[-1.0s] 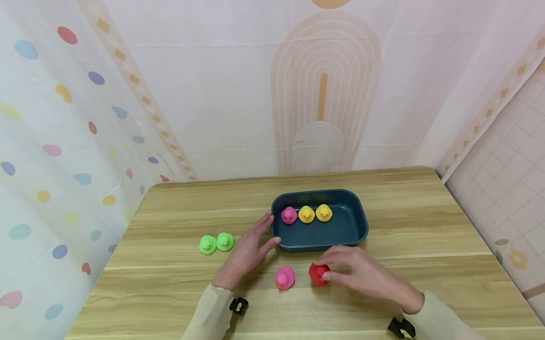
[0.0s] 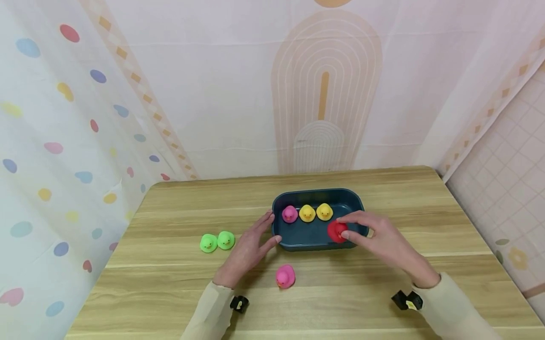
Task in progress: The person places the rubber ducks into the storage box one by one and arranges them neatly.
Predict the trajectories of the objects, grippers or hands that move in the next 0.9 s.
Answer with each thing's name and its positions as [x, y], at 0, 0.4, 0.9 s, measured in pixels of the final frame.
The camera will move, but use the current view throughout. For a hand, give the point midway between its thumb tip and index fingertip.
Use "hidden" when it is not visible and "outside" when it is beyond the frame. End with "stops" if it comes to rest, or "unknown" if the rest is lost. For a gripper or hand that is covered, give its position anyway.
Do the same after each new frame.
red rubber duck: [337, 232] [342, 219] [343, 209]
right hand: [326, 227] [331, 215] [332, 206]

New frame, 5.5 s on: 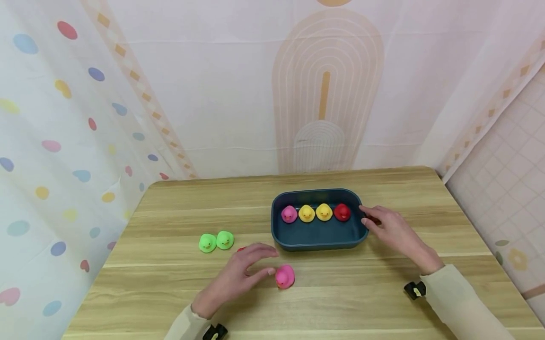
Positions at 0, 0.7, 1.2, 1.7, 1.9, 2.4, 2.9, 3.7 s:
pink rubber duck: [285, 277] [285, 277] [285, 277] [288, 275] [291, 270] [299, 261] [317, 254] [342, 230]
left hand: [265, 261] [273, 271] [272, 277] [278, 275] [280, 272] [286, 263] [303, 254] [329, 229]

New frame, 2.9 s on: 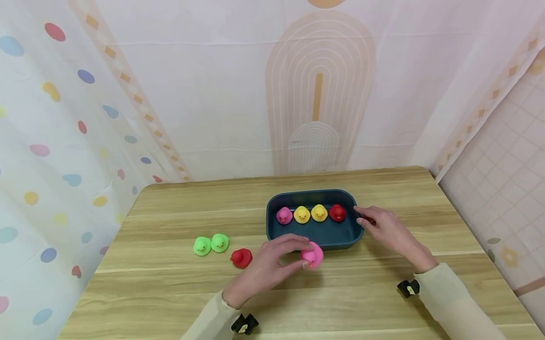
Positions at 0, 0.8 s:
pink rubber duck: [313, 255] [337, 231]
left hand: [299, 256] [325, 230]

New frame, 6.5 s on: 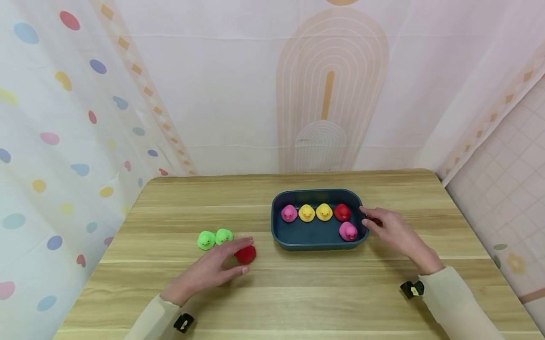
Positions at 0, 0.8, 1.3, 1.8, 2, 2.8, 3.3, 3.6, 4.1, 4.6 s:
red rubber duck: [246, 254] [243, 258] [243, 258] [249, 254] [254, 252] [272, 249] [285, 245] [293, 241] [304, 237] [315, 234]
left hand: [239, 253] [229, 254] [231, 258] [236, 254] [241, 253] [258, 250] [272, 246] [280, 242] [291, 239] [304, 234]

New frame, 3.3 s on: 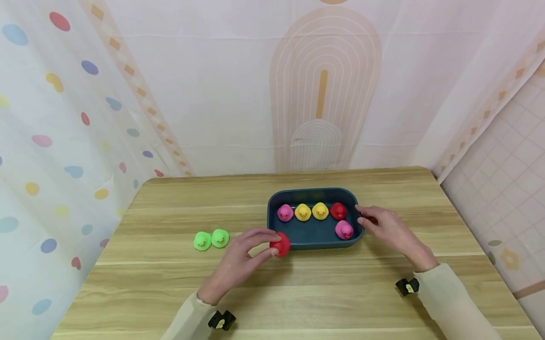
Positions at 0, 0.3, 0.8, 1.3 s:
red rubber duck: [280, 245] [287, 241] [299, 237] [310, 234]
left hand: [267, 246] [275, 242] [287, 239] [299, 233]

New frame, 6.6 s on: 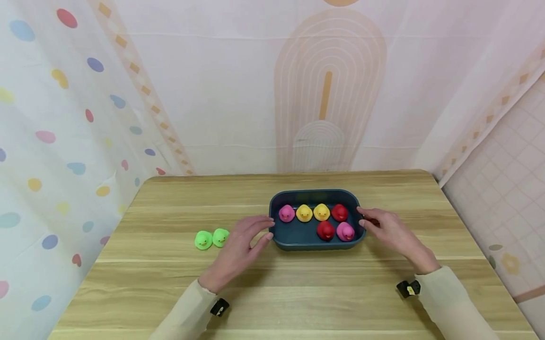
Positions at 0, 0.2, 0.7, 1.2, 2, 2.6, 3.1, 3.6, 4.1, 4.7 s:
green rubber duck: [221, 238] [221, 238] [221, 238] [221, 238] [221, 238] [223, 237] [228, 234] [235, 232] [245, 231] [260, 230]
left hand: [261, 229] [250, 230] [228, 231] [217, 231] [210, 233] [212, 234] [215, 232] [223, 231] [234, 229] [248, 228]

